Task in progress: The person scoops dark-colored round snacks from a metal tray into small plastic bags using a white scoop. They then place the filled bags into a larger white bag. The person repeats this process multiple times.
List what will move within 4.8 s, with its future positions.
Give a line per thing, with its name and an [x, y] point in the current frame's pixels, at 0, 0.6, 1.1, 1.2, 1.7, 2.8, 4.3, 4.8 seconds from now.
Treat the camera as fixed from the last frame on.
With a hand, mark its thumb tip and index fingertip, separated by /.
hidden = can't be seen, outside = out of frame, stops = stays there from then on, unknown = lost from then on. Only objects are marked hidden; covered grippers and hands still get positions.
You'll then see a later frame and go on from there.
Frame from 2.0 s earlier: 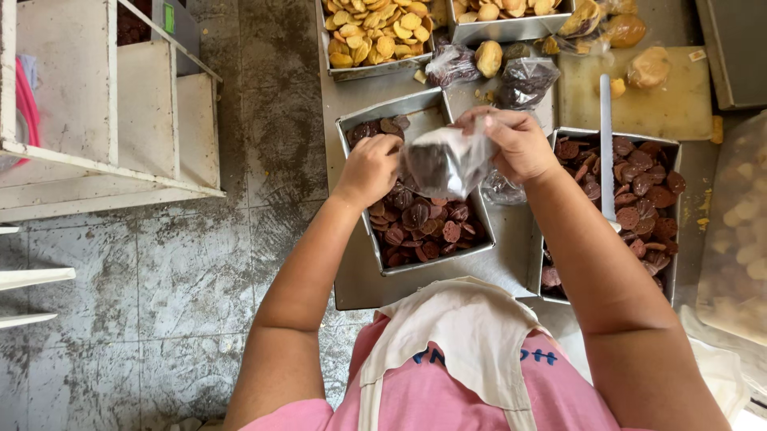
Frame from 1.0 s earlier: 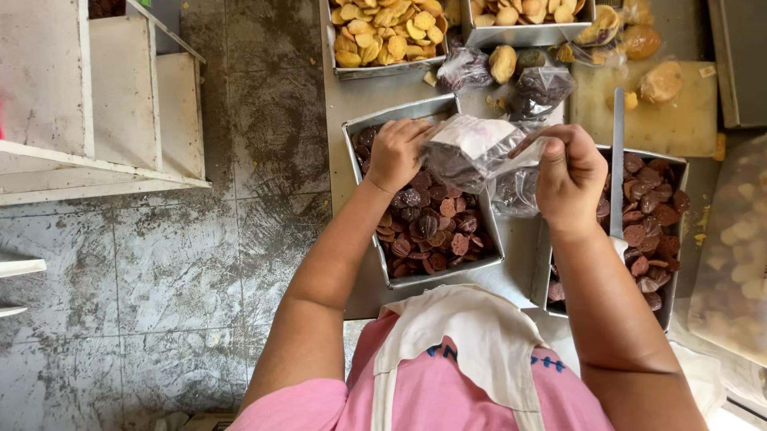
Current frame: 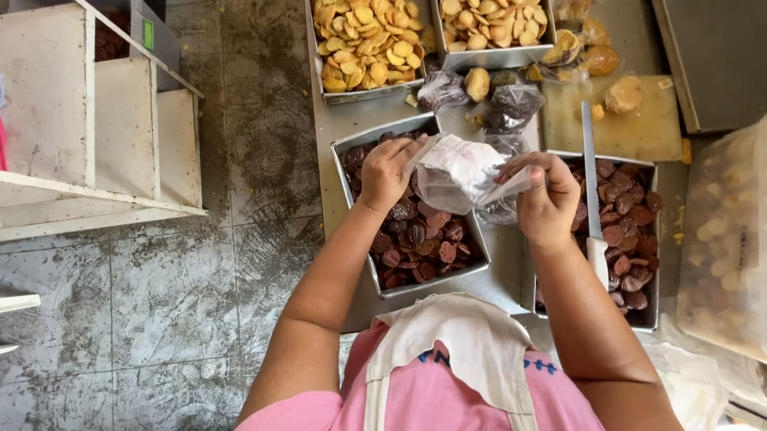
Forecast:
clear plastic bag of dark cookies: [500, 210] [500, 210] [500, 210] [500, 210] [489, 183] [505, 190] [467, 221] [460, 228]
long serrated knife with white handle: [592, 201] [592, 201] [592, 201] [602, 213] [539, 209] [494, 180] [598, 203] [598, 203]
left hand: [415, 157]/[421, 138] [451, 204]/[440, 169] [486, 197]/[473, 191] [484, 194]/[477, 191] [479, 186]/[479, 181] [479, 193]/[485, 188] [470, 235]/[478, 210] [446, 228]/[452, 220]
right hand: [536, 170]/[518, 171] [724, 386]/[728, 395] [619, 287]/[642, 273] [596, 272]/[625, 251] [566, 290]/[579, 270] [518, 264]/[531, 253] [497, 216]/[493, 207] [492, 210]/[486, 192]

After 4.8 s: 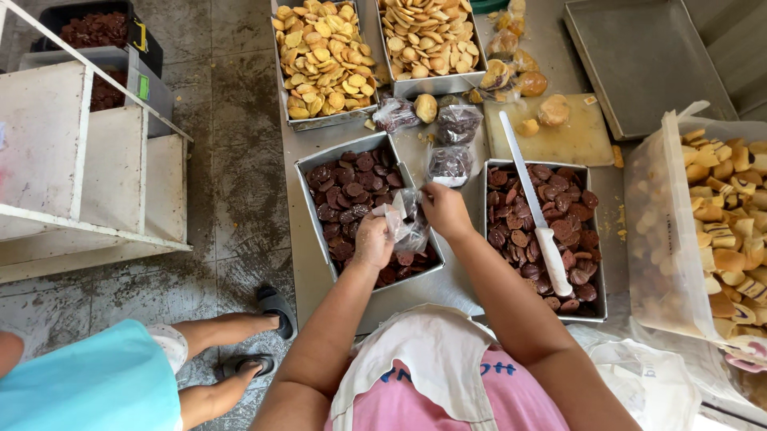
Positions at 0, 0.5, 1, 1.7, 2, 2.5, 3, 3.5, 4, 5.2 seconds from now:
clear plastic bag of dark cookies: [407, 224] [398, 243] [397, 220] [370, 221] [368, 220] [376, 205] [543, 255] hidden hidden hidden
long serrated knife with white handle: [535, 205] [535, 205] [535, 205] [535, 205] [535, 205] [535, 205] [535, 205] [535, 205] [535, 205] [514, 221]
left hand: [390, 219]/[394, 211] [385, 196]/[387, 219] [345, 205]/[358, 228] [319, 212]/[320, 206] [318, 212]/[320, 206] [319, 199]/[329, 198] [391, 214]/[381, 191] [401, 213]/[391, 187] [404, 248]/[398, 222] [449, 142]/[445, 144]
right hand: [426, 198]/[420, 183] [406, 216]/[407, 214] [423, 196]/[427, 197] [396, 256]/[392, 232] [388, 243]/[387, 235] [408, 189]/[404, 187] [597, 275]/[594, 266] outside [558, 346]/[557, 348] [518, 260]/[526, 256]

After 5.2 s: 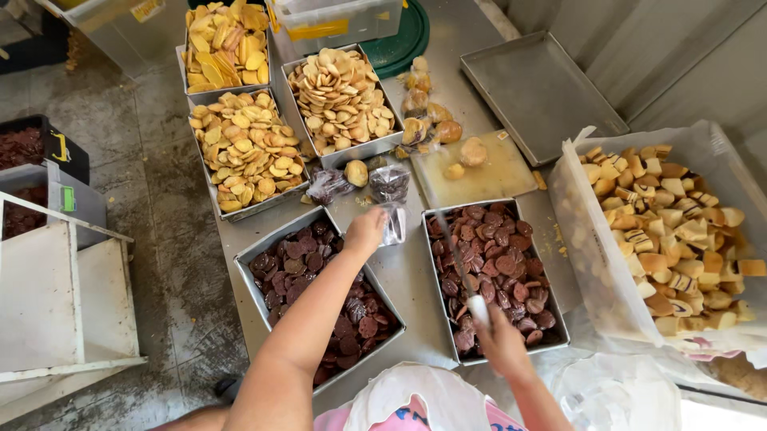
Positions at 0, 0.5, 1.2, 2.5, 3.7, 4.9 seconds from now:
clear plastic bag of dark cookies: [391, 224] [401, 230] [424, 287] [335, 312] [295, 240] hidden
long serrated knife with white handle: [465, 278] [438, 296] [455, 275] [481, 247] stops
left hand: [385, 215]/[382, 216] [385, 219]/[391, 224] [403, 270]/[410, 271] [290, 313]/[302, 313] [283, 282]/[271, 259] [303, 263]/[276, 233]
right hand: [477, 322]/[484, 314] [474, 369]/[479, 347] [489, 346]/[492, 334] [366, 265]/[351, 270] [309, 256]/[309, 225] [524, 371]/[555, 355]

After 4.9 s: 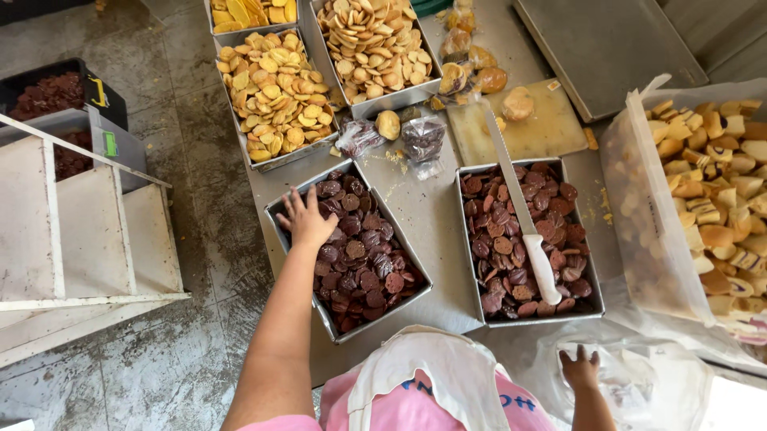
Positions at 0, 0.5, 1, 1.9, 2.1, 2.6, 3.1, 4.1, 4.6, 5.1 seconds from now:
clear plastic bag of dark cookies: [423, 139] [423, 149] [421, 183] [400, 189] [412, 199] [399, 228] [402, 248] [394, 237] [374, 256] [371, 253]
long serrated knife with white handle: [519, 204] [519, 204] [518, 208] [416, 238] [396, 206] [421, 228] [507, 207] stops
left hand: [336, 215]/[310, 185] [426, 134]/[413, 123] [426, 162]/[413, 164] [375, 192]/[383, 197] [379, 201]/[391, 208] [375, 217]/[386, 228] [383, 242]/[390, 251] [356, 272]/[357, 274] [346, 272]/[346, 267] [347, 282]/[346, 266]
right hand: [552, 335]/[586, 322] [612, 329]/[640, 327] [524, 266]/[542, 245] [445, 302]/[453, 286] [426, 278]/[437, 270] [455, 280]/[451, 273] [443, 265]/[459, 229] [395, 226]/[375, 224] [367, 273]/[348, 255] [363, 279]/[344, 263]

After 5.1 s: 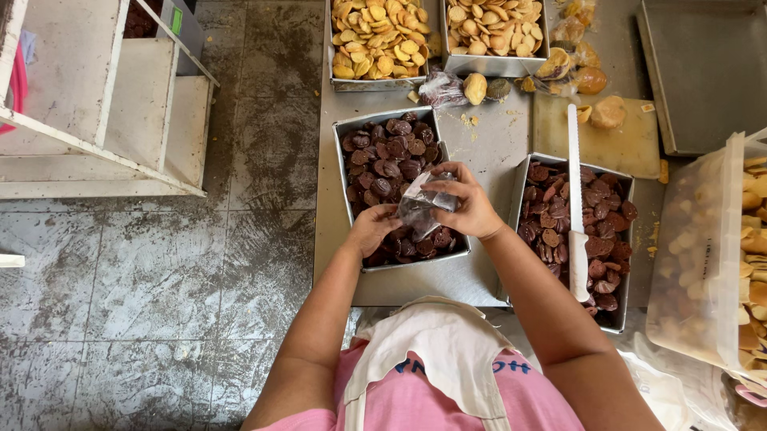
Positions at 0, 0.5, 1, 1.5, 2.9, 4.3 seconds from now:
clear plastic bag of dark cookies: [425, 205] [428, 201] [543, 211] hidden hidden hidden
left hand: [400, 220]/[402, 206] [401, 207]/[406, 206] [437, 276]/[450, 245] [430, 238]/[440, 214] [417, 311]/[425, 293] [418, 245]/[411, 215]
right hand: [437, 213]/[426, 190] [440, 218]/[426, 196] [565, 229]/[575, 210] [722, 402]/[754, 402] [445, 293]/[442, 275] [561, 239]/[581, 227]

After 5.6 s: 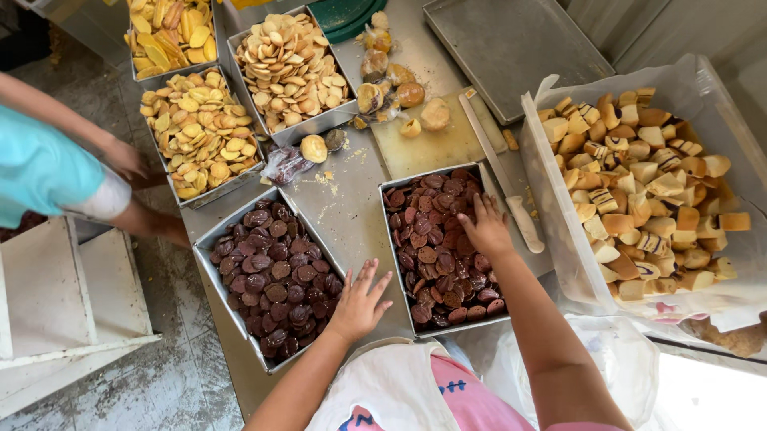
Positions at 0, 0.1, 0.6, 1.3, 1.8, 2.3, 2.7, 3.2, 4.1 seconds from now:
metal tray of dark brown cookies: [273, 279] [273, 279] [280, 280] [283, 307] [266, 344] [261, 351] [257, 354] [257, 353] [281, 277]
metal tray of reddish-brown cookies: [449, 249] [449, 249] [456, 250] [428, 272] [363, 272] [340, 282] [314, 261] [303, 255] [303, 255]
left hand: [389, 301]/[387, 271] [378, 297]/[374, 268] [253, 339]/[231, 333] [253, 378]/[244, 376] [232, 423]/[225, 411] [230, 428]/[217, 414] [219, 425]/[223, 403] [208, 406]/[212, 401] [225, 336]/[221, 333]
right hand: [461, 215]/[482, 191] [475, 219]/[496, 194] [501, 317]/[502, 319] [458, 337]/[455, 331] [400, 330]/[398, 331] [393, 324]/[391, 321] [370, 297]/[372, 292] [307, 367]/[311, 352] [343, 297]/[344, 285]

